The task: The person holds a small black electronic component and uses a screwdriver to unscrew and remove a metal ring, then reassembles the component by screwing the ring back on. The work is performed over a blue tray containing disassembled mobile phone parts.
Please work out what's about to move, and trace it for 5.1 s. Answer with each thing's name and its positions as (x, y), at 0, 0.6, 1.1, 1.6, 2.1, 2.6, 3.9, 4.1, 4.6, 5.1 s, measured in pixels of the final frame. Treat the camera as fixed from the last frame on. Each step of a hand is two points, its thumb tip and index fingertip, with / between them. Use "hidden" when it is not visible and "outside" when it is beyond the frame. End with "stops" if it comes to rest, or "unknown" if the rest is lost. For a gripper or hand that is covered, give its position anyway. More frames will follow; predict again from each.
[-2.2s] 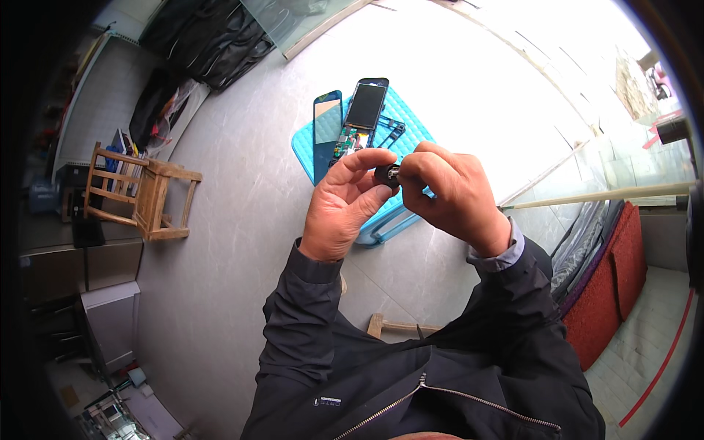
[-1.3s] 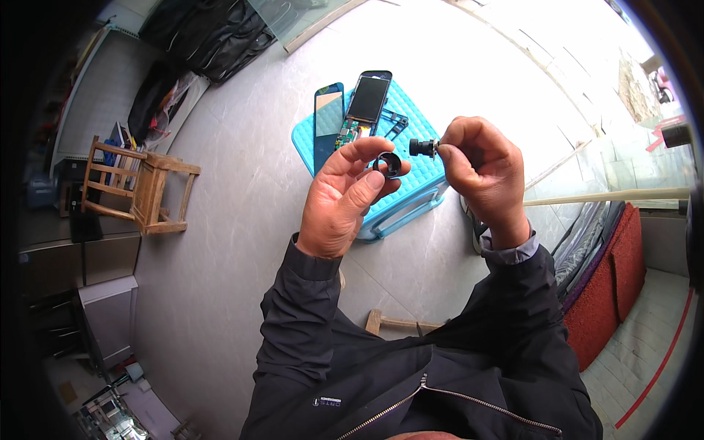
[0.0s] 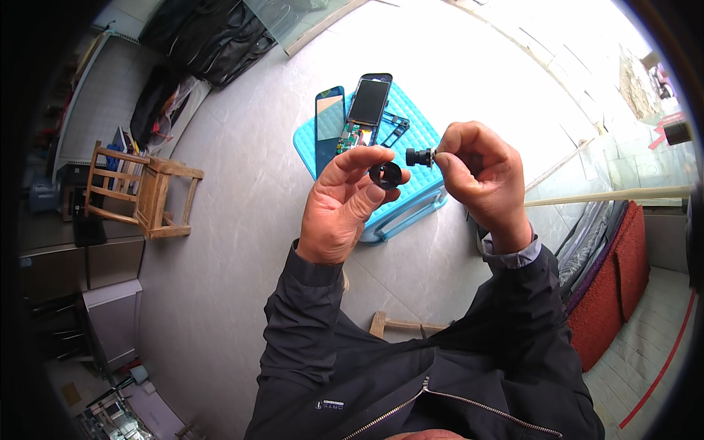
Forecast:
black ring-shaped housing: (385, 175) (381, 172) (379, 172) (379, 172) (382, 172) (382, 172) (382, 178) (381, 178) (367, 167) (360, 158)
lens module with round circuit board: (420, 157) (417, 160) (405, 166) (400, 172) (401, 175) (398, 173) (384, 177) (384, 177) (369, 166) (361, 157)
thin black screwdriver: hidden hidden hidden hidden hidden hidden hidden hidden (453, 194) (418, 169)
left hand: (379, 189)/(380, 150) (371, 186)/(373, 147) (381, 186)/(376, 147) (385, 190)/(377, 150) (385, 188)/(381, 150) (381, 183)/(383, 149) (369, 186)/(381, 153) (368, 184)/(379, 153) (352, 165)/(364, 146) (346, 161)/(357, 139)
right hand: (439, 159)/(441, 153) (435, 162)/(439, 157) (424, 169)/(427, 163) (420, 177)/(423, 171) (418, 179)/(423, 173) (411, 179)/(417, 170) (420, 173)/(407, 161) (422, 172)/(409, 161) (455, 126)/(435, 118) (421, 147)/(416, 142)

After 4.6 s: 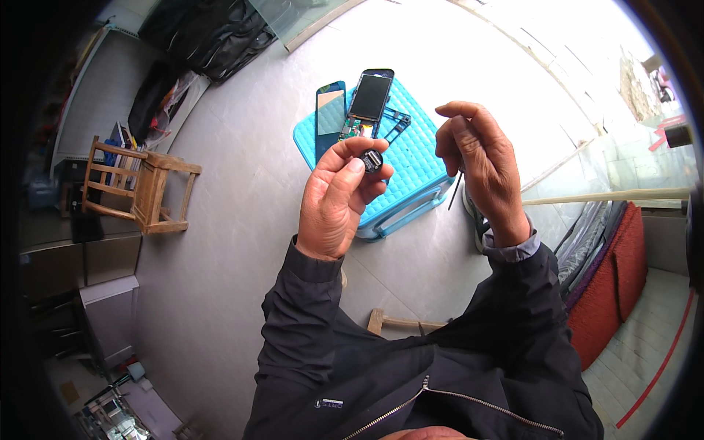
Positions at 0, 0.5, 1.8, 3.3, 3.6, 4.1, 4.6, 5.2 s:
black ring-shaped housing: (370, 162) (362, 153) (357, 148) (373, 156) (380, 159) (380, 154) (382, 150) (359, 143)
lens module with round circuit board: (372, 161) (363, 152) (359, 147) (379, 154) (383, 158) (388, 155) (387, 149) (363, 140)
thin black screwdriver: (455, 190) (420, 165) hidden hidden hidden hidden hidden hidden
left hand: (355, 159)/(367, 140) (348, 155)/(359, 134) (349, 151)/(360, 127) (377, 169)/(373, 134) (374, 163)/(379, 135) (384, 174)/(376, 123) (384, 162)/(379, 123) (364, 150)/(360, 121)
right hand: (459, 122)/(438, 114) (424, 143)/(418, 138) (417, 171)/(420, 171) (418, 159)/(422, 151) (418, 167)/(423, 158) (419, 157)/(425, 159) (413, 168)/(416, 166) (418, 161)/(418, 161)

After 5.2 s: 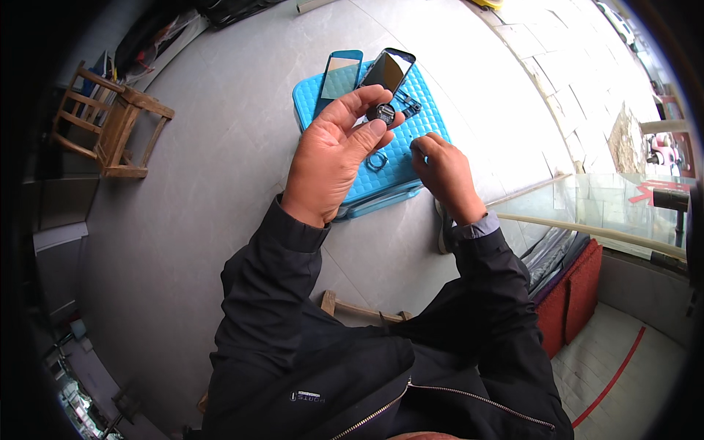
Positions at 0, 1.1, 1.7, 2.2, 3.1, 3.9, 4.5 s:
black ring-shaped housing: (381, 114) (398, 134) (400, 138) (399, 139) (404, 144) (403, 146) (406, 152)
lens module with round circuit board: (385, 113) (408, 136) (410, 140) (410, 141) (416, 146) (407, 147) (407, 151)
left hand: (384, 123)/(387, 93) (407, 150)/(409, 115) (406, 153)/(412, 121) (407, 154)/(413, 122) (410, 148)/(410, 129) (398, 145)/(406, 129) (396, 152)/(410, 130)
right hand: (417, 150)/(417, 150) (415, 145)/(421, 138) (413, 146)/(422, 139) (416, 150)/(423, 144) (423, 153)/(435, 145) (421, 152)/(426, 143) (424, 156)/(428, 149)

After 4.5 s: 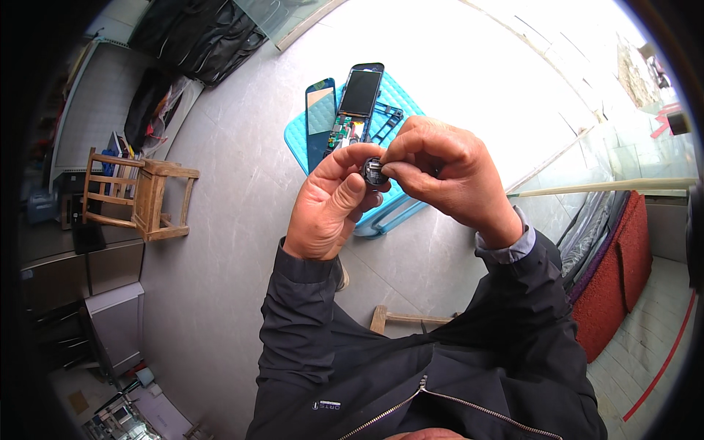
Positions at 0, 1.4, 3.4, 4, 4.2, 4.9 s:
thin black screwdriver: hidden (452, 210) hidden hidden hidden (453, 189)
left hand: (357, 177)/(375, 148) (355, 188)/(362, 150) (374, 188)/(377, 151) (369, 186)/(374, 150) (365, 188)/(371, 150) (362, 193)/(366, 150)
right hand: (391, 170)/(390, 163) (405, 155)/(396, 150) (392, 176)/(395, 172) (392, 175)/(393, 168) (426, 145)/(414, 135) (451, 113)/(426, 106)

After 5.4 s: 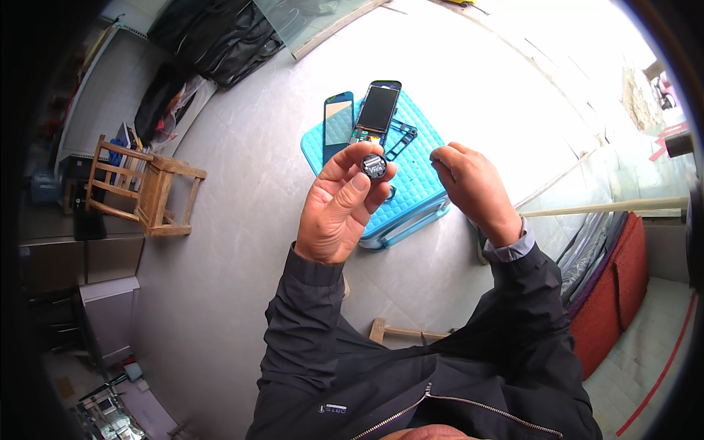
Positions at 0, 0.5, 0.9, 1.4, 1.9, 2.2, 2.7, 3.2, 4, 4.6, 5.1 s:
black ring-shaped housing: (373, 167) (357, 157) (357, 154) (355, 158) (359, 159) (361, 159) (385, 165) (394, 172) (391, 170) (330, 147) (345, 150)
lens module with round circuit board: (374, 166) (358, 156) (357, 153) (356, 157) (360, 158) (362, 158) (388, 165) (398, 169) (393, 164) (329, 140) (343, 142)
left hand: (364, 179)/(367, 146) (346, 168)/(351, 138) (345, 165)/(350, 134) (346, 174)/(347, 137) (351, 174)/(351, 137) (355, 173)/(358, 138) (381, 175)/(384, 146) (390, 178)/(397, 151) (381, 170)/(391, 149) (313, 146)/(324, 142) (329, 147)/(334, 139)
right hand: (437, 164)/(437, 162) (444, 171)/(443, 172) (431, 174)/(429, 172) (421, 185)/(423, 184) (420, 182)/(422, 181) (418, 170)/(421, 167) (423, 172)/(421, 167) (419, 173)/(416, 170) (426, 165)/(423, 162) (429, 158)/(426, 150) (423, 161)/(420, 156)

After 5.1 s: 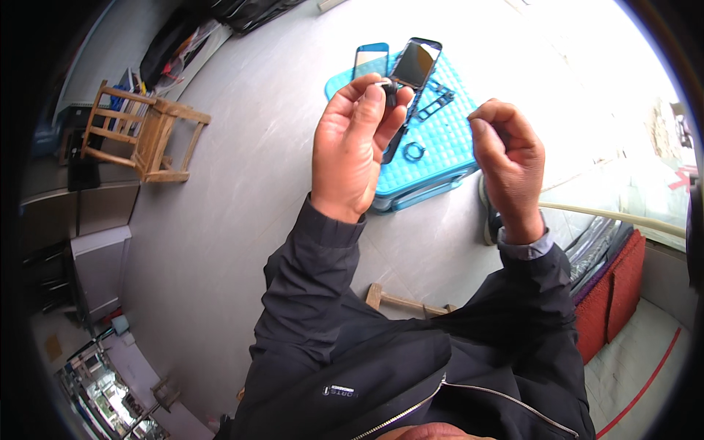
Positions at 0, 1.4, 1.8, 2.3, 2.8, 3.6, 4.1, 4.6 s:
black ring-shaped housing: (388, 95) (434, 119) (428, 118) (422, 120) (421, 120) (429, 119) (431, 120) (432, 125)
lens module with round circuit board: (388, 86) (436, 113) (429, 114) (424, 116) (423, 116) (430, 116) (432, 117) (435, 121)
left hand: (373, 87)/(377, 81) (447, 142)/(430, 99) (439, 137)/(422, 102) (435, 135)/(419, 102) (435, 135)/(421, 103) (442, 135)/(429, 102) (443, 138)/(432, 103) (443, 143)/(434, 106)
right hand: (473, 124)/(470, 118) (461, 139)/(460, 133) (448, 141)/(452, 135) (446, 142)/(449, 134) (447, 144)/(453, 140) (447, 147)/(459, 139) stops

